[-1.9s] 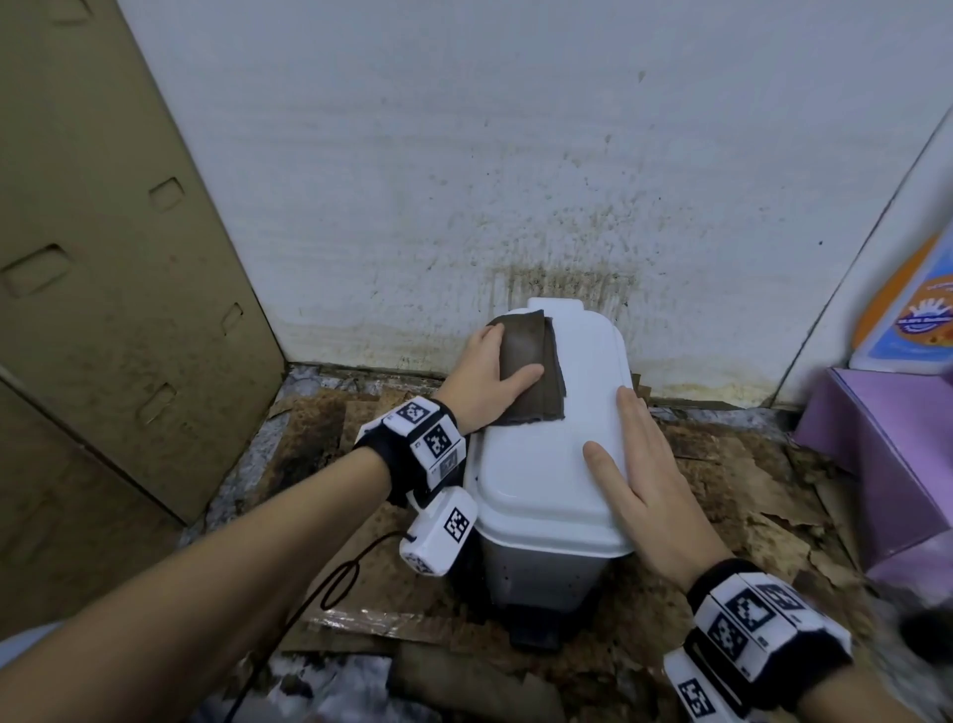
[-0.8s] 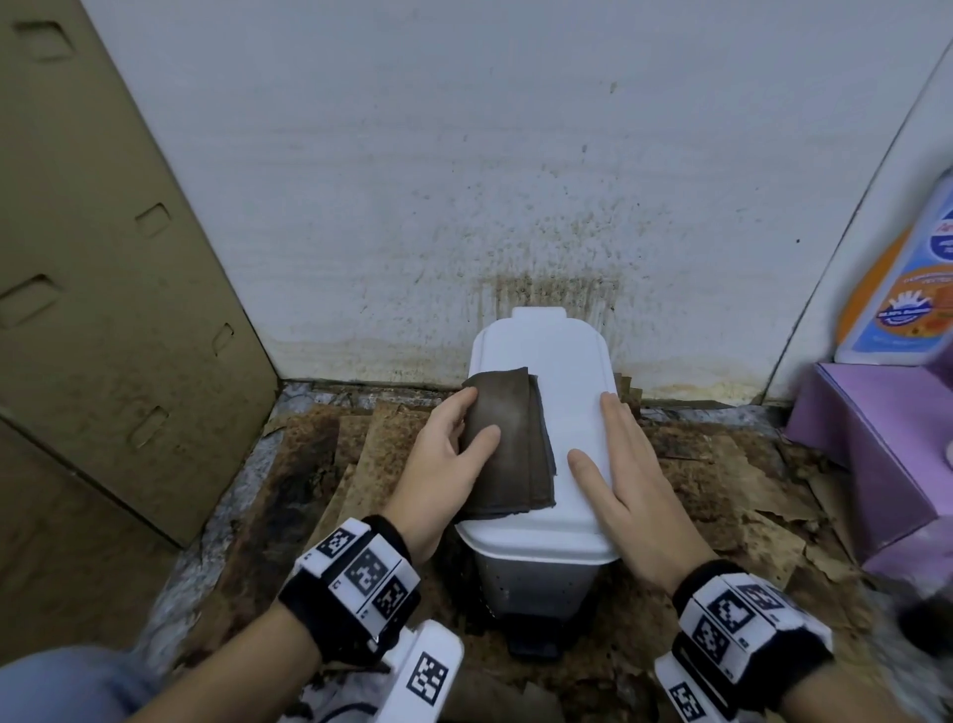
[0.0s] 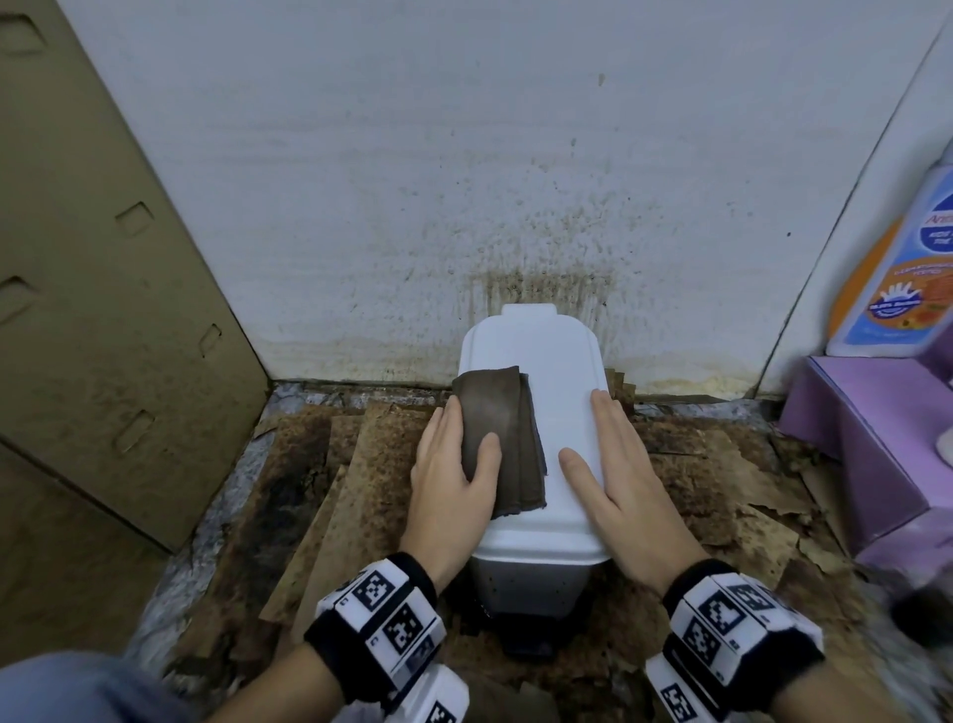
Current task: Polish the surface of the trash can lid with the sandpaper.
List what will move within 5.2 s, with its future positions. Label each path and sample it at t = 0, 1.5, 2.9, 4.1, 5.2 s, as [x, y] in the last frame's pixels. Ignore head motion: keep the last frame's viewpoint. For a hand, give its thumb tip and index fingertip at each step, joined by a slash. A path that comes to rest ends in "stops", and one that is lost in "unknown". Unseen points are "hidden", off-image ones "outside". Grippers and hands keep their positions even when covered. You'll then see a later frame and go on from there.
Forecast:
folded dark brown sandpaper: [500, 440] [504, 460] [498, 405] [495, 439] [497, 421]
left hand: [489, 430]/[453, 386] [506, 442]/[445, 407] [468, 402]/[464, 376] [473, 455]/[454, 433] [476, 439]/[458, 417]

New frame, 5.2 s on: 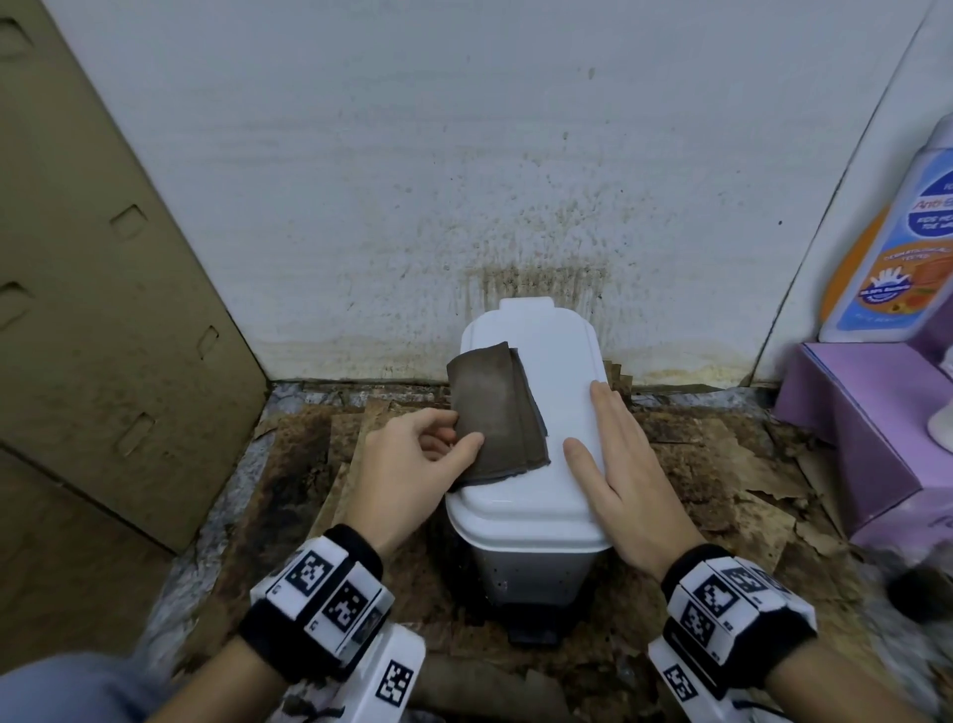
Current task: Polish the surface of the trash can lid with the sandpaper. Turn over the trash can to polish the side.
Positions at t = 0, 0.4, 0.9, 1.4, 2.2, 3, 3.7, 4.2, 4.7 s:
folded dark brown sandpaper: [497, 413] [498, 422] [505, 383] [502, 411] [502, 414] [503, 419] [554, 422] [571, 434] [584, 434]
left hand: [477, 430]/[459, 410] [498, 432]/[463, 401] [510, 371]/[474, 329] [510, 400]/[467, 351] [503, 398]/[455, 353] [500, 409]/[460, 357] [587, 441]/[555, 394] [518, 396]/[531, 367] [521, 432]/[515, 388]
right hand: [573, 441]/[594, 382] [572, 439]/[593, 381] [570, 436]/[594, 379] [572, 441]/[594, 381] [573, 442]/[594, 381] [575, 440]/[592, 382] [600, 421]/[600, 376] [579, 396]/[571, 360] [557, 452]/[584, 410]

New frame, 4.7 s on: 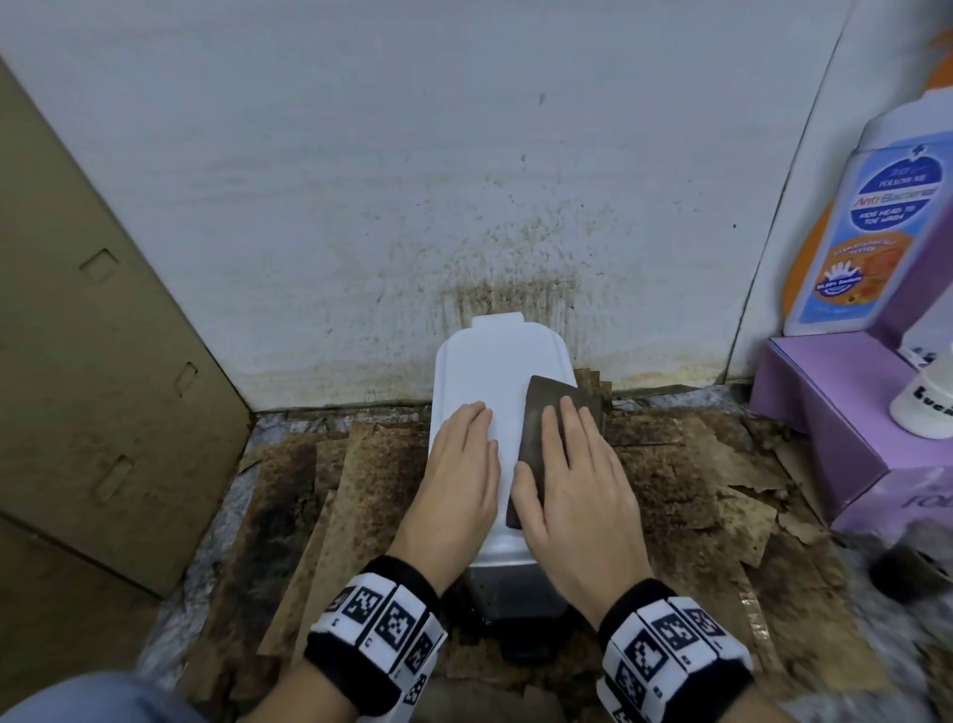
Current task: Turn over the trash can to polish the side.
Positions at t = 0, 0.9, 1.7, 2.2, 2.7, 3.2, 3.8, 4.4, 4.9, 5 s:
folded dark brown sandpaper: [554, 444] [544, 441] [506, 456] [452, 469] [456, 487] [485, 509] [488, 510] [462, 490] [464, 493] [488, 506]
grey trash can with white lid: [508, 477] [489, 475] [440, 468] [436, 468] [423, 467] stops
left hand: [493, 447]/[486, 404] [483, 441]/[467, 402] [449, 428]/[429, 385] [408, 442]/[383, 388] [409, 440]/[368, 389] [393, 443]/[358, 390] [400, 442]/[363, 390] stops
right hand: [527, 465]/[553, 420] [519, 460]/[561, 402] [506, 462]/[503, 416] [452, 471]/[451, 434] [458, 493]/[462, 453] [481, 511]/[487, 474] [492, 520]/[490, 481] [460, 493]/[459, 452] [469, 500]/[471, 460] [492, 515]/[494, 478]

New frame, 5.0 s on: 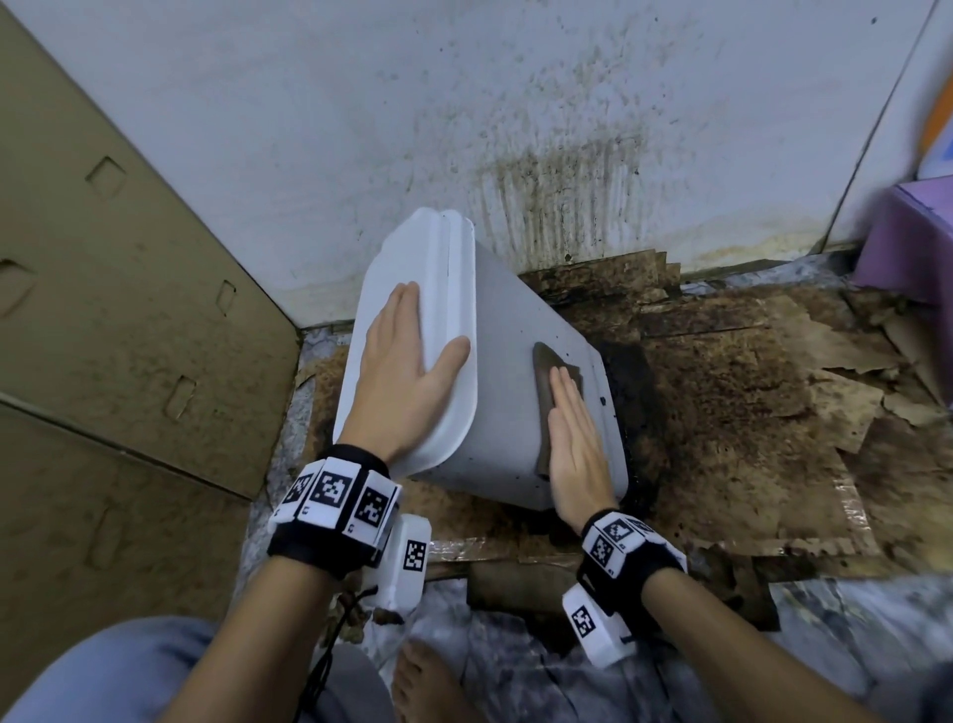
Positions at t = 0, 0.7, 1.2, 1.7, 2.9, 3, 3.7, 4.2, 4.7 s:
folded dark brown sandpaper: [554, 402] [506, 379] [581, 424] [595, 427] [525, 390] [554, 407] [562, 404] [491, 358] [492, 300]
left hand: [460, 337]/[411, 284] [461, 336]/[412, 283] [454, 336]/[408, 284] [454, 337]/[409, 284] [444, 343]/[404, 286] stops
right hand: [560, 411]/[558, 373] [508, 383]/[502, 336] [578, 424]/[578, 388] [596, 421]/[603, 394] [525, 396]/[521, 351] [556, 413]/[552, 372] [548, 396]/[555, 360] [478, 363]/[480, 313] [481, 302]/[472, 292]

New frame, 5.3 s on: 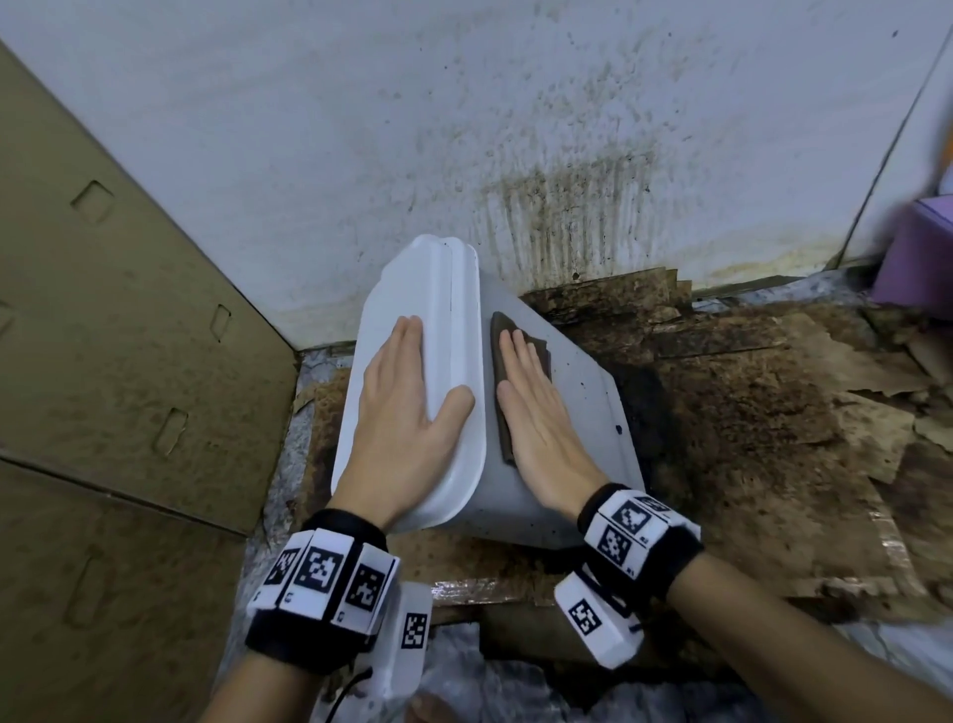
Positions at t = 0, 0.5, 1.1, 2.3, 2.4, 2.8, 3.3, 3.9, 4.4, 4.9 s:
folded dark brown sandpaper: [517, 380] [511, 336] [585, 387] [552, 369] [538, 366] [544, 358] [599, 389] [599, 395] [516, 373] [532, 363]
right hand: [503, 383]/[506, 332] [495, 336]/[504, 291] [569, 386]/[575, 352] [525, 359]/[542, 326] [511, 358]/[524, 320] [526, 368]/[537, 327] [585, 388]/[581, 369] [576, 387]/[598, 368] [496, 376]/[509, 331] [519, 369]/[530, 327]

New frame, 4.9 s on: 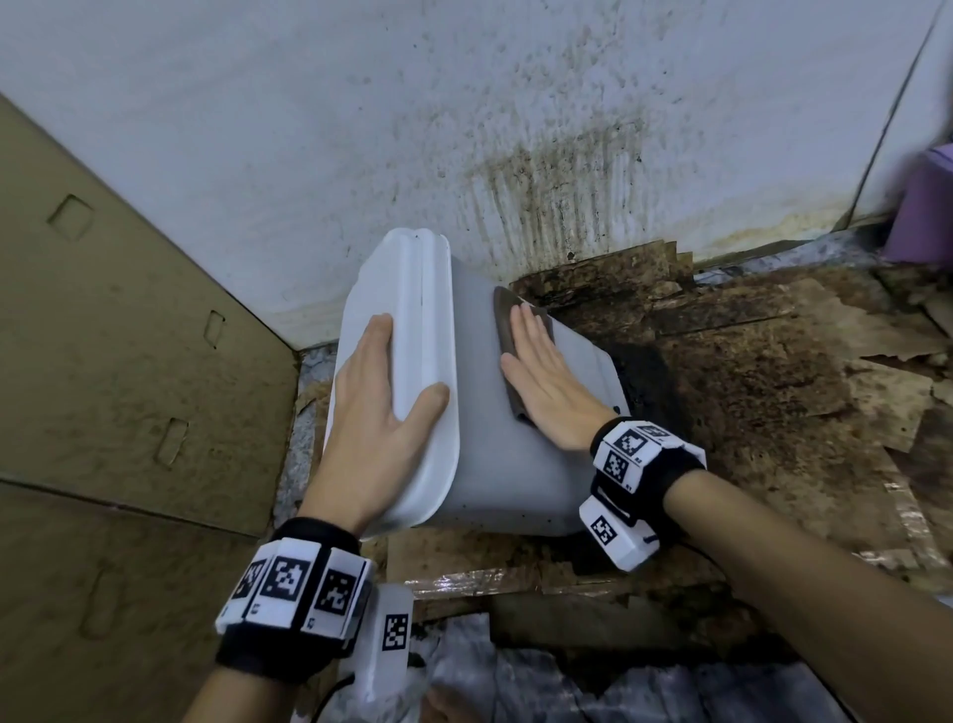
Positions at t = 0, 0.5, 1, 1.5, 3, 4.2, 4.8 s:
folded dark brown sandpaper: [523, 352] [594, 366] [566, 360] [492, 338] [510, 399] [492, 426] [550, 436]
right hand: [508, 359]/[519, 315] [572, 354]/[591, 336] [539, 352]/[558, 323] [479, 351]/[469, 289] [502, 412]/[497, 353] [482, 445]/[471, 372] [533, 446]/[547, 394]

